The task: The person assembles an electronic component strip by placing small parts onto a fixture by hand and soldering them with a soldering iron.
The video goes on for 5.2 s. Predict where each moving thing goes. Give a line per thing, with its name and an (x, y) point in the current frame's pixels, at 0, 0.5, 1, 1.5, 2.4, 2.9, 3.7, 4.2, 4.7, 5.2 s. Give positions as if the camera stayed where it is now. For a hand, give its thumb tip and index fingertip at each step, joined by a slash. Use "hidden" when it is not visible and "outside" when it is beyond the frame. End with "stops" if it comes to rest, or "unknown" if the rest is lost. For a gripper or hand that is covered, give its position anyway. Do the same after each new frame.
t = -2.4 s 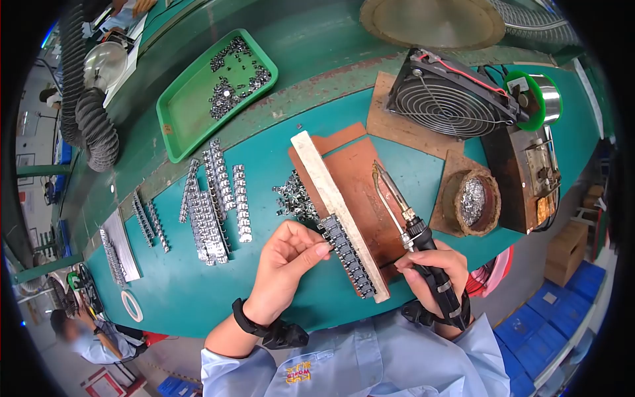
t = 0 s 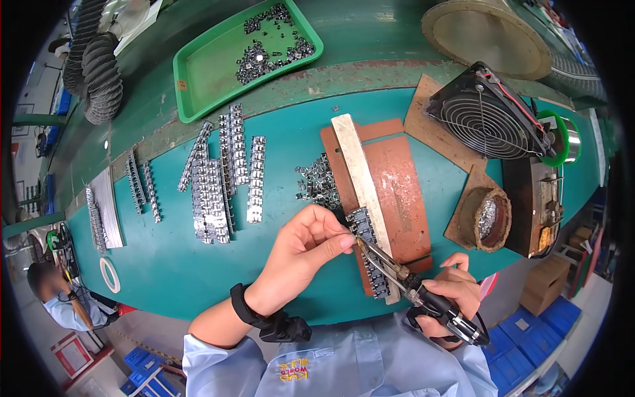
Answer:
black soldering iron: (422, 295) (422, 297) (426, 291) (449, 271) (449, 276) (451, 265) (403, 290) (402, 287) (441, 274) (453, 255)
small metal component: hidden hidden hidden hidden (302, 200) (359, 290) (369, 313) (371, 314) (354, 263) (359, 250)
right hand: (411, 316)/(426, 285) (416, 321)/(430, 287) (418, 321)/(436, 282) (443, 314)/(467, 261) (447, 313)/(467, 263) (421, 288)/(453, 273) (378, 317)/(395, 304) (376, 316)/(393, 305) (413, 299)/(431, 284) (432, 279)/(450, 264)

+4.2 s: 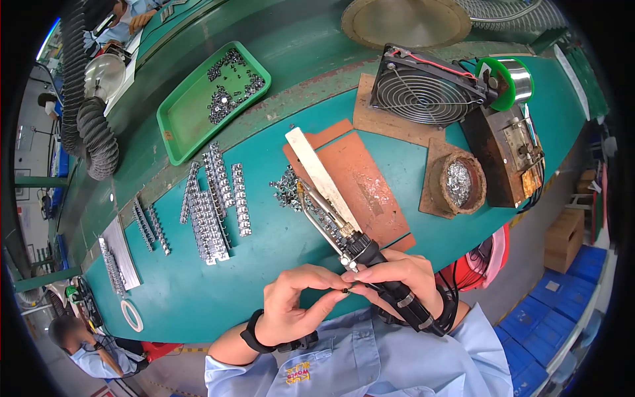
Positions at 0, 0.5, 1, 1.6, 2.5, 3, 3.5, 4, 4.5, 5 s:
black soldering iron: (371, 259) (409, 240) (425, 223) (424, 243) (399, 271) (402, 274) (401, 277) (429, 241) stops
small metal component: (348, 289) (327, 249) (331, 237) (331, 237) (331, 235) (331, 235) (331, 235) (330, 235) hidden hidden
left hand: (341, 295)/(328, 281) (324, 255)/(309, 241) (326, 237)/(314, 229) (325, 238)/(314, 229) (324, 238)/(313, 231) (324, 237)/(313, 232) (324, 237)/(313, 232) (324, 239)/(314, 232) (284, 223)/(279, 214) (299, 233)/(293, 227)
right hand: (357, 292)/(363, 274) (391, 271)/(398, 250) (412, 251)/(422, 231) (424, 279)/(436, 231) (401, 298)/(402, 261) (405, 300)/(408, 263) (402, 298)/(403, 268) (431, 269)/(446, 232) stops

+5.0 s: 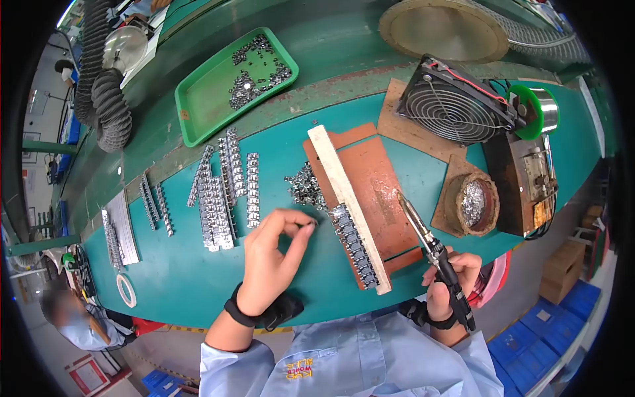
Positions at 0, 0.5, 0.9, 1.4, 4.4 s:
black soldering iron: (440, 260) (439, 258) (439, 258) (440, 260) (410, 297)
small metal component: (314, 222) (321, 229) (327, 241) (347, 250) (346, 248)
left hand: (309, 233)/(304, 226) (314, 235)/(312, 232) (322, 245)/(321, 239) (340, 249)/(335, 242) (339, 250)/(330, 244)
right hand: (440, 287)/(454, 257) (438, 288)/(452, 256) (438, 289)/(454, 256) (428, 288)/(452, 259) (410, 319)/(427, 291)

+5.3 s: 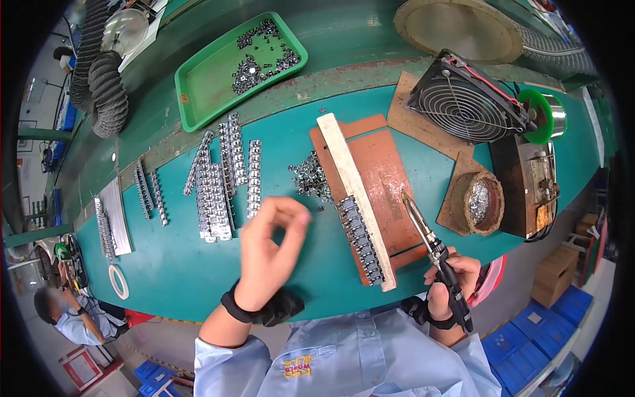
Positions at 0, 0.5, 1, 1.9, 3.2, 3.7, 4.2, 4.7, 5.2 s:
black soldering iron: (443, 261) (441, 260) (441, 261) (438, 261) (417, 303) (419, 301) (417, 299) (488, 280) (476, 270)
small metal component: (320, 208) (323, 210) (349, 263) (361, 254) (356, 252) (356, 253) (356, 253) (356, 254) hidden
left hand: (312, 225)/(308, 218) (315, 218)/(313, 212) (337, 266)/(342, 258) (352, 253)/(344, 240) (350, 253)/(342, 244) unknown
right hand: (437, 289)/(451, 257) (430, 289)/(451, 259) (427, 284)/(450, 259) (427, 285)/(448, 259) (414, 327)/(432, 300) (415, 326)/(434, 299) (412, 323)/(431, 296) (465, 296)/(487, 279) (461, 286)/(483, 273)

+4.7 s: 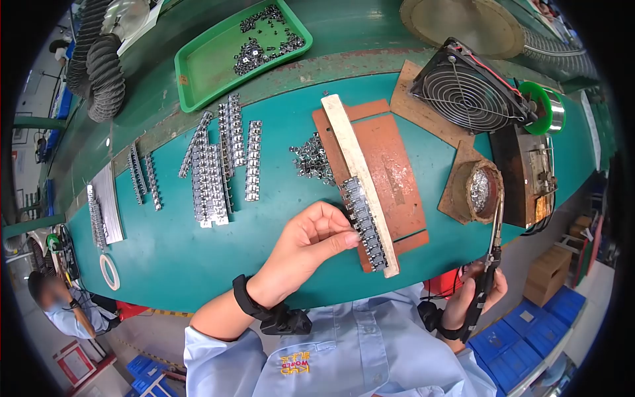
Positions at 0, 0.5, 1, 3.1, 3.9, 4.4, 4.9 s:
black soldering iron: (490, 268) (477, 258) (449, 252) (452, 248) (427, 296) stops
small metal component: hidden hidden (304, 180) (364, 245) stops
left hand: (352, 237)/(346, 226) (292, 191)/(287, 179) (299, 194)/(298, 190) (357, 243)/(349, 233) stops
right hand: (468, 284)/(489, 268) (463, 275)/(484, 262) (429, 267)/(458, 251) (436, 275)/(460, 248) (421, 319)/(440, 294) stops

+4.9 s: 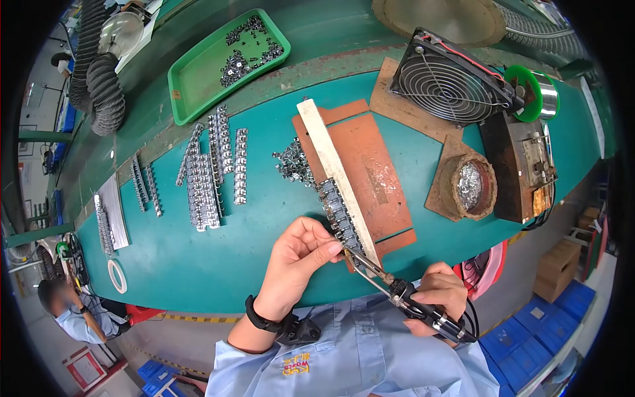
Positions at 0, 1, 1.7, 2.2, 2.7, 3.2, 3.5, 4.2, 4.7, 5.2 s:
black soldering iron: (407, 298) (412, 293) (408, 291) (437, 270) (436, 245) (433, 249) (433, 248) stops
small metal component: hidden hidden hidden hidden hidden hidden (286, 202) (336, 261) (344, 256) (347, 255)
left hand: (335, 244)/(328, 238) (336, 245)/(328, 237) (334, 244)/(327, 237) (336, 245)/(328, 239) (312, 240)/(309, 229) (296, 200)/(297, 183) (279, 212)/(280, 200) (330, 264)/(328, 258) (336, 260)/(334, 252) (341, 255)/(333, 244)
right hand: (402, 322)/(419, 294) (407, 322)/(426, 292) (404, 315)/(420, 289) (421, 304)/(443, 272) (422, 268)/(442, 237) (420, 264)/(443, 242) (419, 264)/(443, 241) (420, 266)/(440, 240) stops

